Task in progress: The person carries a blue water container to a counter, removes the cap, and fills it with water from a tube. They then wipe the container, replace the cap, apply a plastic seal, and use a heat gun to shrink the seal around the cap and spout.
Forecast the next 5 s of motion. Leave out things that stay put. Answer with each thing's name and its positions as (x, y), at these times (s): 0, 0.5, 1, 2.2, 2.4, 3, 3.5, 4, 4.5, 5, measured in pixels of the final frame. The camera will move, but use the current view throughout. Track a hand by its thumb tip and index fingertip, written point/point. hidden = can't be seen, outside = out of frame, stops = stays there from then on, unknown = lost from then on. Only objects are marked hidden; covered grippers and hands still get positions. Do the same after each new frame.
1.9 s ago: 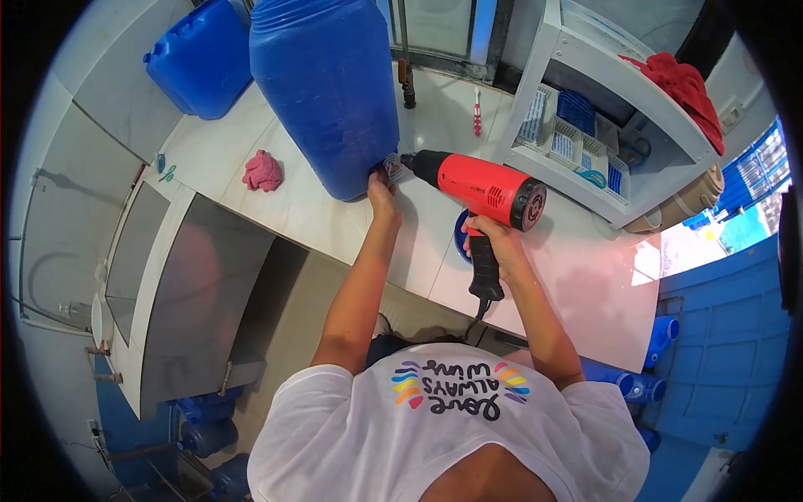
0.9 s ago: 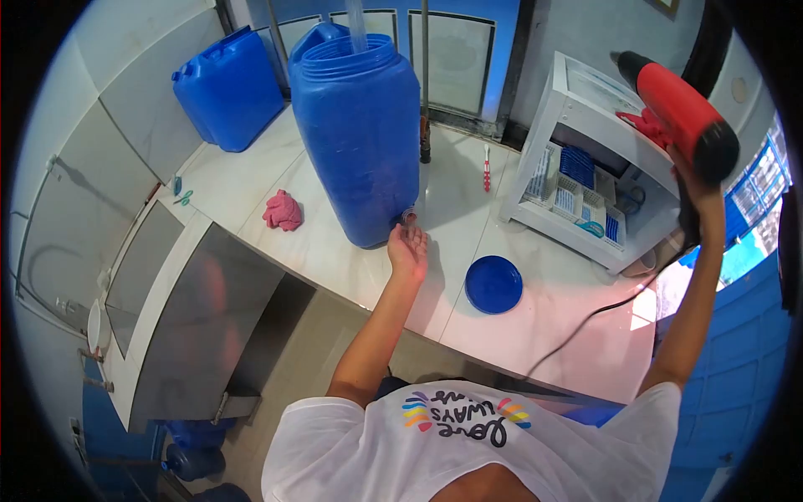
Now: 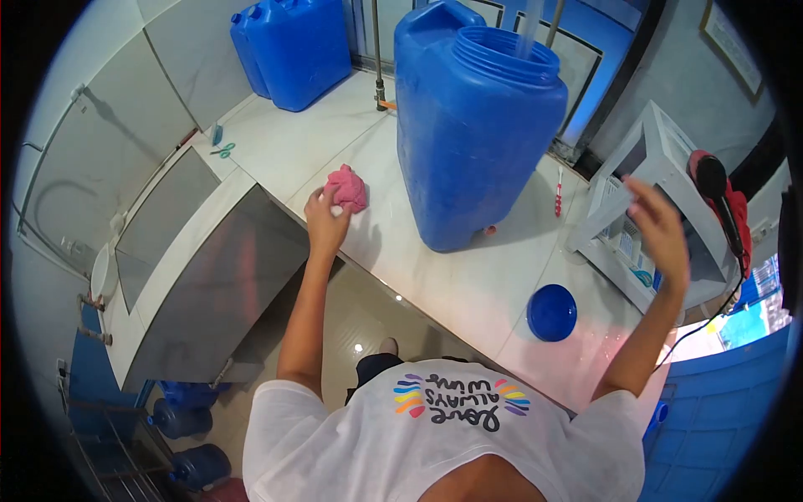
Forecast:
pink cloth: (346, 190) (338, 133) (424, 101) (406, 69) (440, 28) (410, 122) (449, 138) (459, 130) (479, 156) (538, 128)
left hand: (348, 203)/(336, 185) (308, 123)/(332, 120) (406, 89)/(384, 66) (400, 53)/(405, 35) (426, 4)/(433, 0) (406, 106)/(394, 83) (467, 134)/(430, 92) (520, 174)/(525, 133) (464, 188)/(416, 129) (505, 170)/(428, 107)
right hand: (636, 210)/(630, 183) (553, 199)/(549, 188) (555, 152)/(544, 144) (554, 158)/(544, 147) (555, 159)/(544, 149) (555, 162)/(544, 150) (551, 157)/(531, 146) (492, 227)/(500, 188) (448, 184)/(487, 133) (561, 125)/(583, 106)

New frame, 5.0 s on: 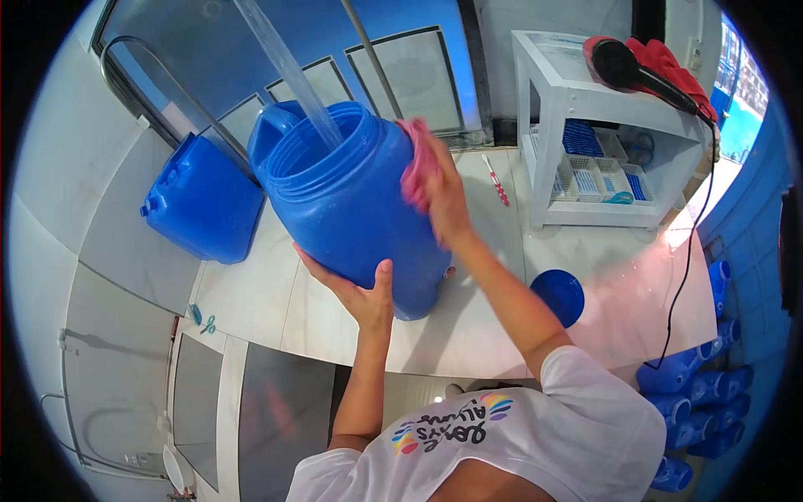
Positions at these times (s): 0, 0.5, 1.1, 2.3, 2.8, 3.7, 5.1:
pink cloth: (418, 166) (299, 113) hidden (423, 246) (356, 301) (267, 172) (277, 239)
left hand: (391, 263)/(299, 249) (387, 253)/(298, 254) (388, 257)/(300, 261) (335, 317)/(316, 271) (382, 314)/(340, 285) (264, 119)/(283, 117) (289, 234)/(276, 213)
right hand: (418, 169)/(429, 126) (328, 123)/(309, 120) (313, 99)/(293, 110) (398, 260)/(423, 223) (390, 332)/(384, 285) (441, 228)/(462, 196) (412, 225)/(428, 184)

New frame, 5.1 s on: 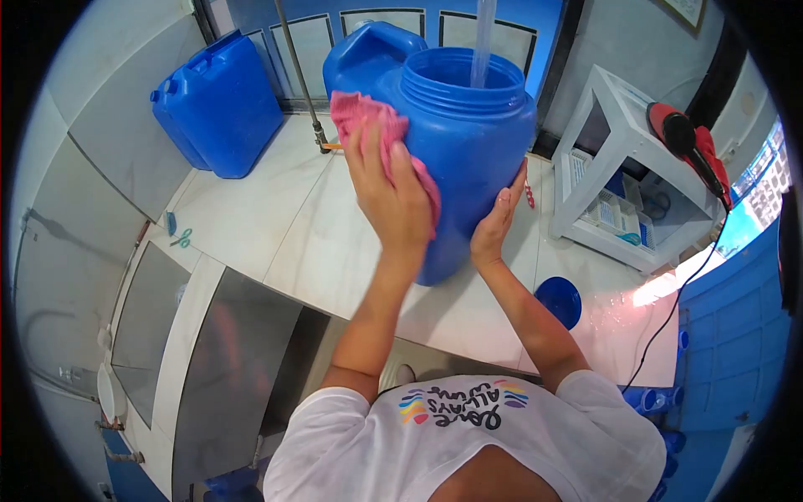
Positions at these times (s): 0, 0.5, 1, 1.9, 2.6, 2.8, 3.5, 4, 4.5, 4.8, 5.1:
pink cloth: (383, 144) (508, 174) (463, 262) (397, 252) (538, 184) (539, 110) (504, 202) (390, 293) (300, 229) (307, 241) (306, 261)
left hand: (405, 144)/(392, 117) (527, 189)/(534, 158) (470, 261)/(485, 240) (387, 228)/(376, 215) (500, 267)/(485, 224) (460, 247)/(400, 213) (477, 233)/(401, 201) (395, 301)/(367, 277) (303, 225)/(287, 212) (317, 252)/(301, 240) (514, 310)/(517, 297)
right hand: (509, 188)/(523, 159) (588, 226)/(583, 186) (569, 240)/(560, 214) (506, 211)/(507, 189) (531, 202)/(546, 163) (533, 105)/(517, 79) (508, 189)/(480, 186) (418, 319)/(409, 282) (475, 138)/(472, 127) (471, 148)/(469, 141) (498, 161)/(493, 151)

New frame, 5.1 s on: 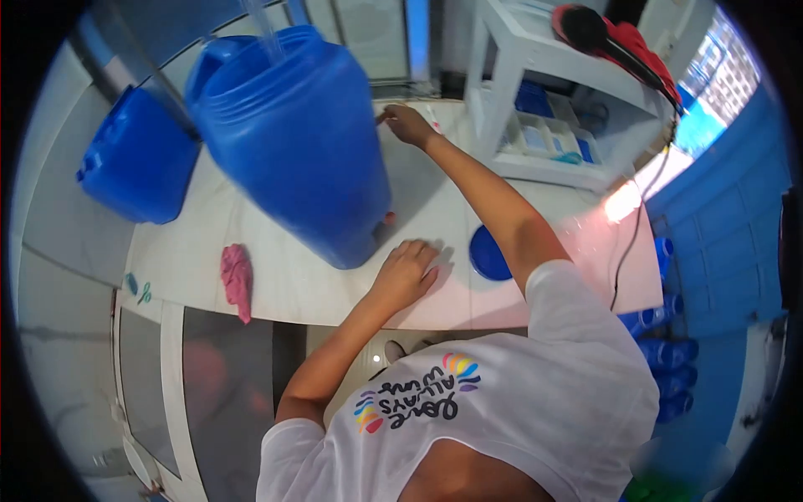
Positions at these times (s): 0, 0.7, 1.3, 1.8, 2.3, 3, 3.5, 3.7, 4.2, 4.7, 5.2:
round blue screw cap: (489, 254) (465, 260) (232, 420) (211, 379) (191, 298) (233, 190) (158, 245) (150, 268) (125, 199) (152, 113) (165, 78)
left hand: (435, 274)/(435, 259) (444, 265)/(444, 269) (228, 412)/(228, 419) (195, 371)/(198, 378) (153, 329)/(163, 305) (199, 219)/(219, 196) (134, 277)/(146, 243) (129, 305)/(140, 268) (96, 238)/(113, 198) (116, 125)/(141, 101) (136, 68)/(167, 58)
right hand: (388, 121)/(382, 112) (377, 124)/(372, 121) (349, 128)/(343, 113) (352, 125)/(349, 111) (357, 120)/(355, 107) (382, 126)/(380, 111) (365, 120)/(367, 107) (356, 120)/(358, 104) (368, 124)/(367, 108) (402, 146)/(402, 118) (394, 139)/(401, 119)

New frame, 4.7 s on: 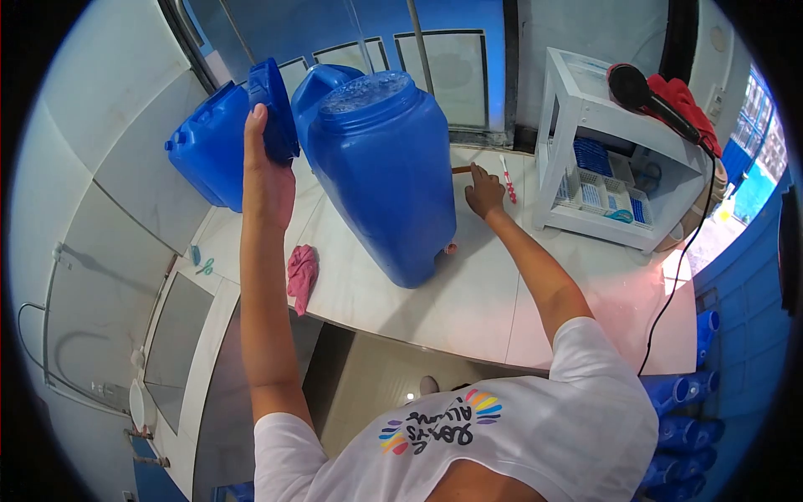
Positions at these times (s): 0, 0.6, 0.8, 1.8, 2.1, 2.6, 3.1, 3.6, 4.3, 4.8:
round blue screw cap: (274, 110) (289, 87) (295, 84) (322, 76) (372, 73) (359, 96) (371, 94) (360, 100) (363, 99) (356, 100)
left hand: (254, 109)/(270, 99) (279, 75)/(296, 73) (287, 69)/(304, 68) (320, 63)/(315, 65) (377, 73)/(351, 65) (322, 81)/(311, 67) (308, 80)/(285, 84) (300, 83)/(283, 94) (334, 97)/(338, 88) (319, 125)/(320, 99)
right hand: (472, 187)/(476, 162) (467, 180)/(475, 163) (460, 167)/(466, 155) (473, 184)/(477, 168) (428, 42)/(408, 38) (404, 77)/(388, 78) (402, 37)/(405, 66) (404, 59)/(410, 79) (364, 73)/(358, 71) (532, 148)/(524, 141)

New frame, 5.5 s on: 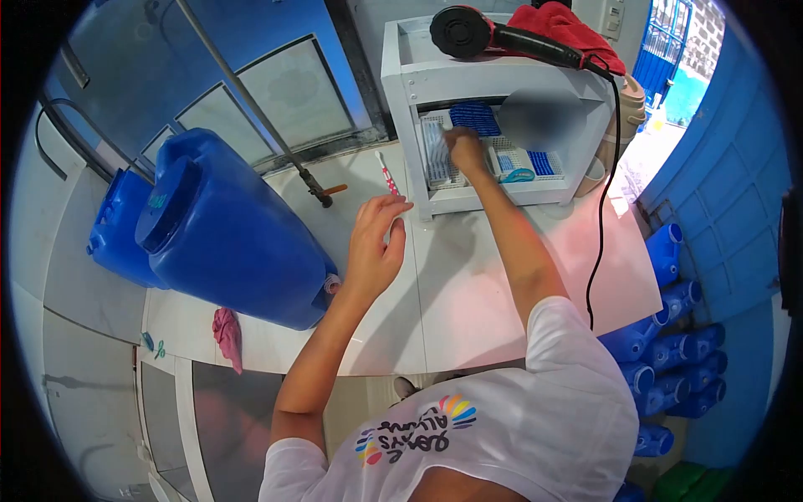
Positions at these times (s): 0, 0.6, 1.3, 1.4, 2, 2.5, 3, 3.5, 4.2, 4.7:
printed plastic seal band: (437, 151) (379, 203) (141, 215) (143, 213) (165, 206) (163, 205) (164, 206) (159, 218) (161, 218) (165, 215)
left hand: (399, 224)/(410, 207) (386, 164)/(381, 152) (107, 236)/(113, 217) (107, 233)/(113, 214) (120, 211)/(131, 190) (120, 222)/(139, 204) (122, 223)/(149, 210) (134, 242)/(142, 213) (139, 245)/(144, 222) (133, 244)/(130, 218)
right hand: (445, 142)/(445, 139) (421, 200)/(420, 178) (183, 172)/(155, 170) (177, 172)/(154, 163) (173, 157)/(169, 146) (169, 162)/(162, 150) (147, 165)/(173, 122) (160, 227)/(193, 127) (160, 240)/(192, 144) (276, 78)/(298, 18)

